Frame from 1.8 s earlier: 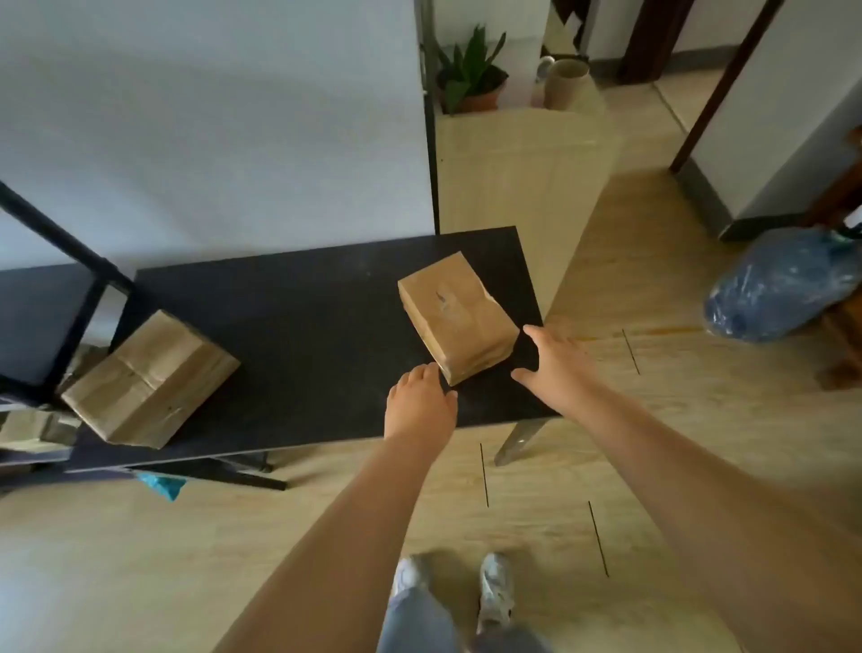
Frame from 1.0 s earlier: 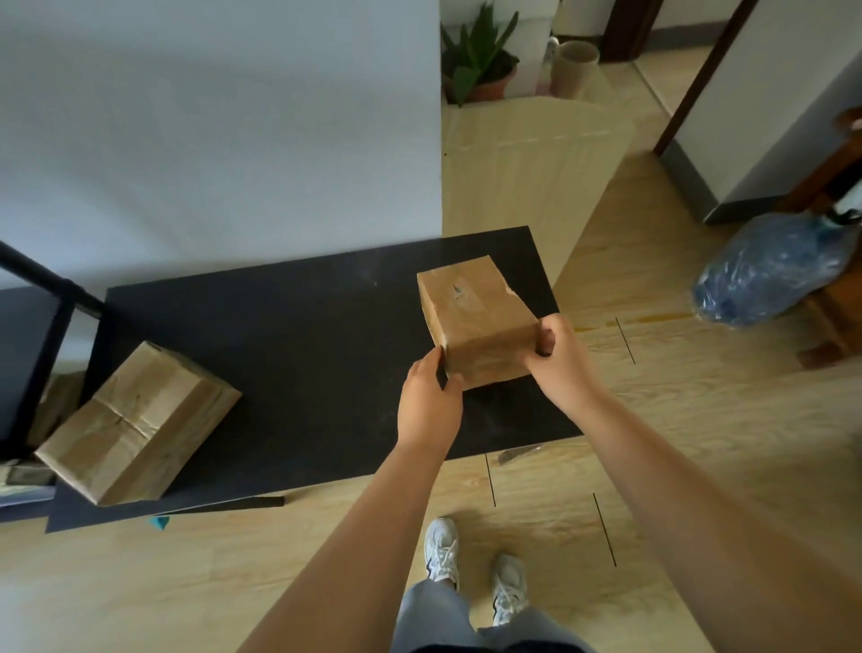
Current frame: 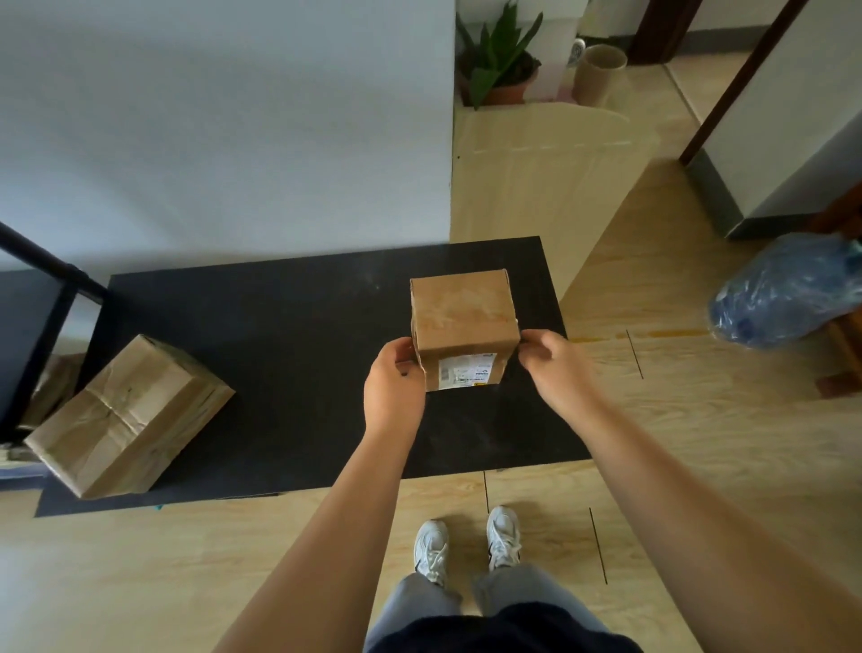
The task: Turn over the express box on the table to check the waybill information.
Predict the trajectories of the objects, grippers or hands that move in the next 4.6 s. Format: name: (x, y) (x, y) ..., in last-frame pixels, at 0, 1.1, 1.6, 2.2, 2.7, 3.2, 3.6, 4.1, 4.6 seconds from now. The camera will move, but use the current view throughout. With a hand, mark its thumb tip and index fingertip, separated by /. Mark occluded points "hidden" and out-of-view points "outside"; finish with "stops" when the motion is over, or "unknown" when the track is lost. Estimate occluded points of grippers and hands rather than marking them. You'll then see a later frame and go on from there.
small brown cardboard express box: (463, 327) (454, 362) (455, 363) (459, 352) (468, 364) (467, 365) (460, 368) (465, 362) (466, 317)
left hand: (412, 361)/(413, 339) (416, 373)/(421, 372) (408, 372)/(426, 328) (435, 378)/(432, 372) (428, 369)/(438, 331) (438, 385)/(431, 375) (427, 383)/(414, 379) (435, 374)/(419, 368) (427, 334)/(408, 317)
right hand: (523, 343)/(521, 329) (491, 365)/(494, 335) (485, 367)/(490, 333) (491, 396)/(475, 364) (514, 383)/(493, 358) (478, 394)/(501, 373) (484, 383)/(502, 356) (486, 377)/(504, 364) (512, 301)/(511, 302)

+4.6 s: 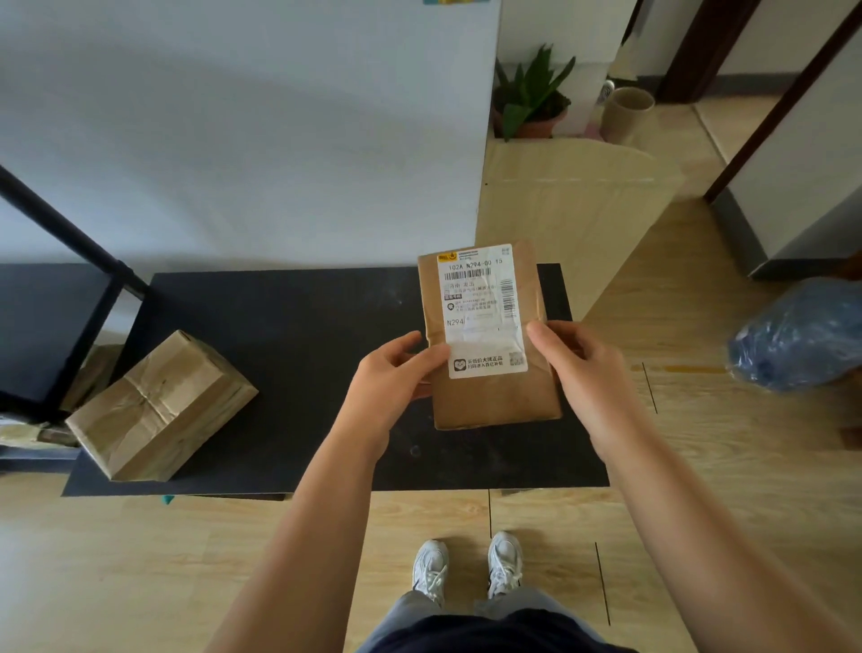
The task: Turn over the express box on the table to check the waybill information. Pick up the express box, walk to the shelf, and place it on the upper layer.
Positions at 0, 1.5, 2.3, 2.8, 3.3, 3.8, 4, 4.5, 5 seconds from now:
small brown cardboard express box: (488, 335) (430, 343) outside outside outside outside outside outside outside
left hand: (449, 348)/(431, 332) (365, 338)/(367, 317) outside outside outside outside outside outside outside
right hand: (532, 323)/(531, 325) (506, 340)/(494, 329) outside/(169, 631) outside outside outside outside outside outside

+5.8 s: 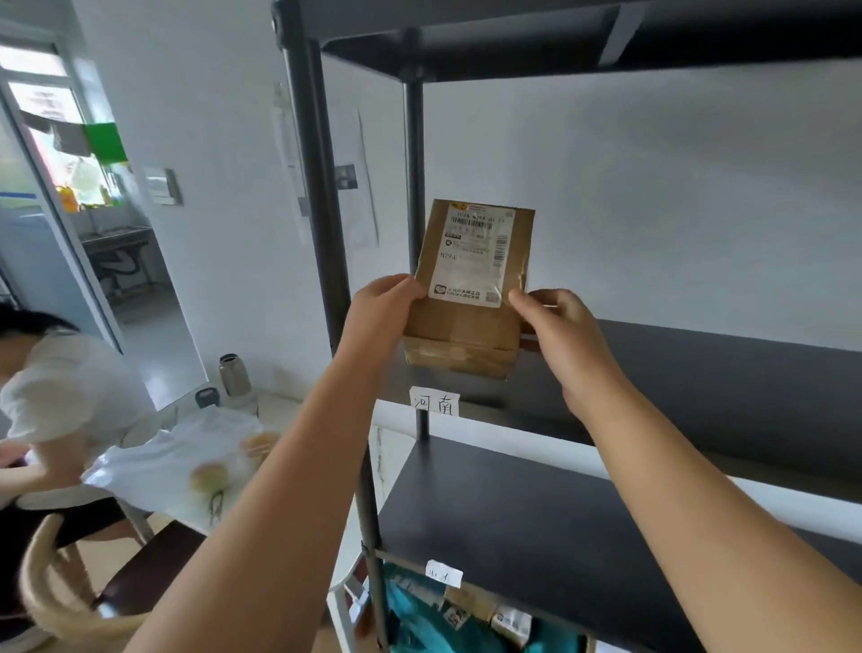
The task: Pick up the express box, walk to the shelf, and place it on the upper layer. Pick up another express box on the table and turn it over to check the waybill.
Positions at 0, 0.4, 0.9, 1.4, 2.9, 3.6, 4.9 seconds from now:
small brown cardboard express box: (469, 285) (454, 306) (456, 319) (450, 321) hidden hidden hidden
left hand: (418, 287)/(427, 283) (421, 292)/(428, 292) (423, 276)/(416, 274) (573, 319)/(582, 286) outside outside outside
right hand: (511, 286)/(519, 296) (491, 288)/(486, 305) (507, 287)/(497, 311) (679, 346)/(663, 343) outside outside outside

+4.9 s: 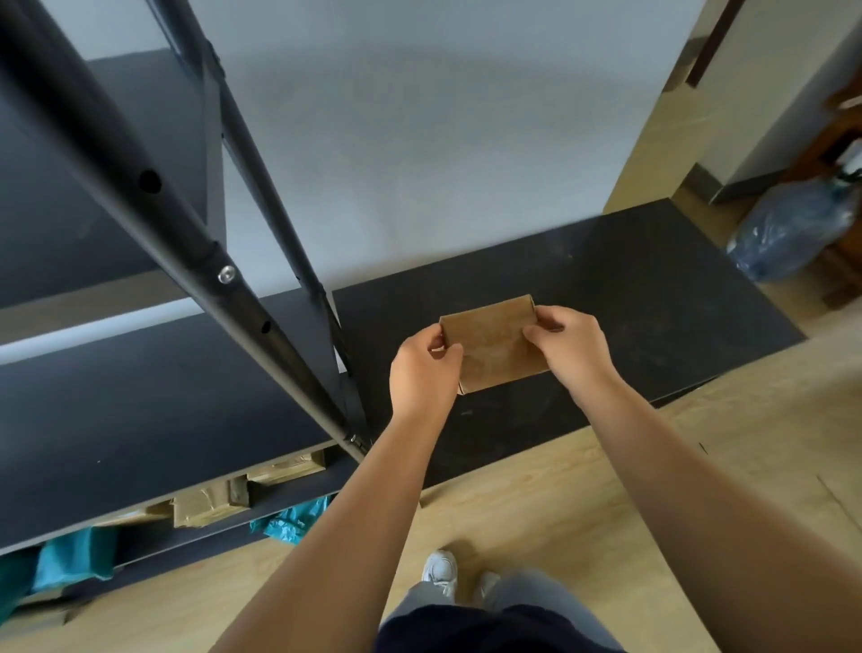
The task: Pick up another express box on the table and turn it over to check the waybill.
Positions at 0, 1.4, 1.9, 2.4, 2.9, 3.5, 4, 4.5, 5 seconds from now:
taped brown cardboard express box: (493, 345) (485, 354) (482, 372) (484, 371) (467, 352) (474, 365) (480, 375) (478, 388) (482, 392)
left hand: (452, 342)/(449, 322) (467, 346)/(473, 355) (462, 378)/(460, 378) (458, 385)/(450, 332) (463, 374)/(434, 361) (450, 381)/(444, 334) (466, 392)/(454, 380) (467, 398)/(447, 392) (479, 396)/(470, 394)
right hand: (528, 323)/(529, 307) (517, 337)/(518, 326) (504, 360)/(499, 326) (504, 348)/(501, 312) (522, 366)/(519, 330) (525, 363)/(513, 342) (516, 381)/(522, 358) (522, 374)/(522, 358) (520, 368)/(519, 367)

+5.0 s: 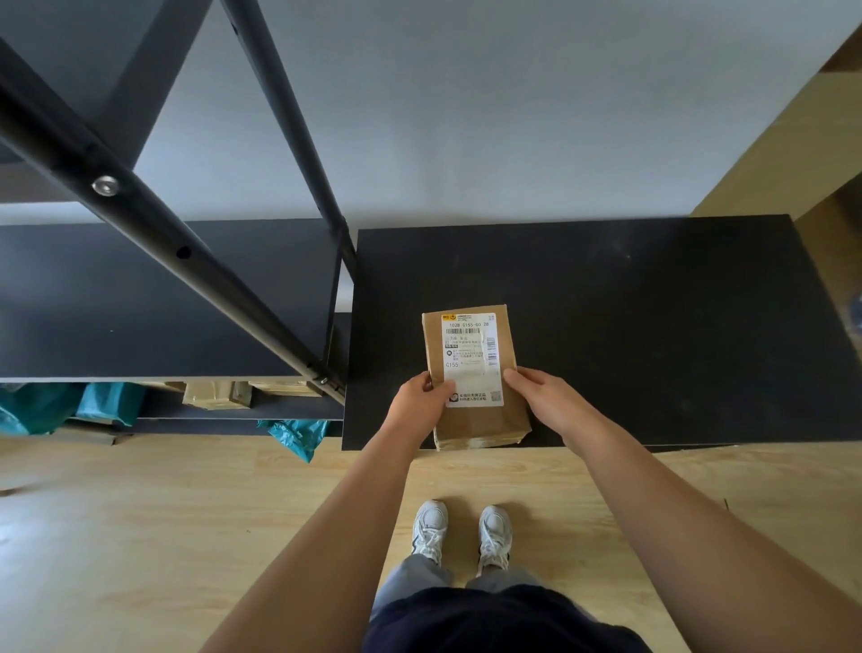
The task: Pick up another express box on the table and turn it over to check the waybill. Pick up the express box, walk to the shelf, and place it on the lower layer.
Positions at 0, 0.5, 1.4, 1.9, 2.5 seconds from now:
taped brown cardboard express box: (474, 376) (494, 342) (506, 310) (518, 353) (344, 498)
left hand: (452, 381)/(449, 375) (457, 353)/(445, 335) (448, 332)/(441, 293) (462, 357)/(454, 352) (292, 523)/(295, 512)
right hand: (506, 366)/(512, 364) (535, 342)/(535, 344) (570, 343)/(566, 303) (578, 347)/(570, 352) (377, 477)/(397, 475)

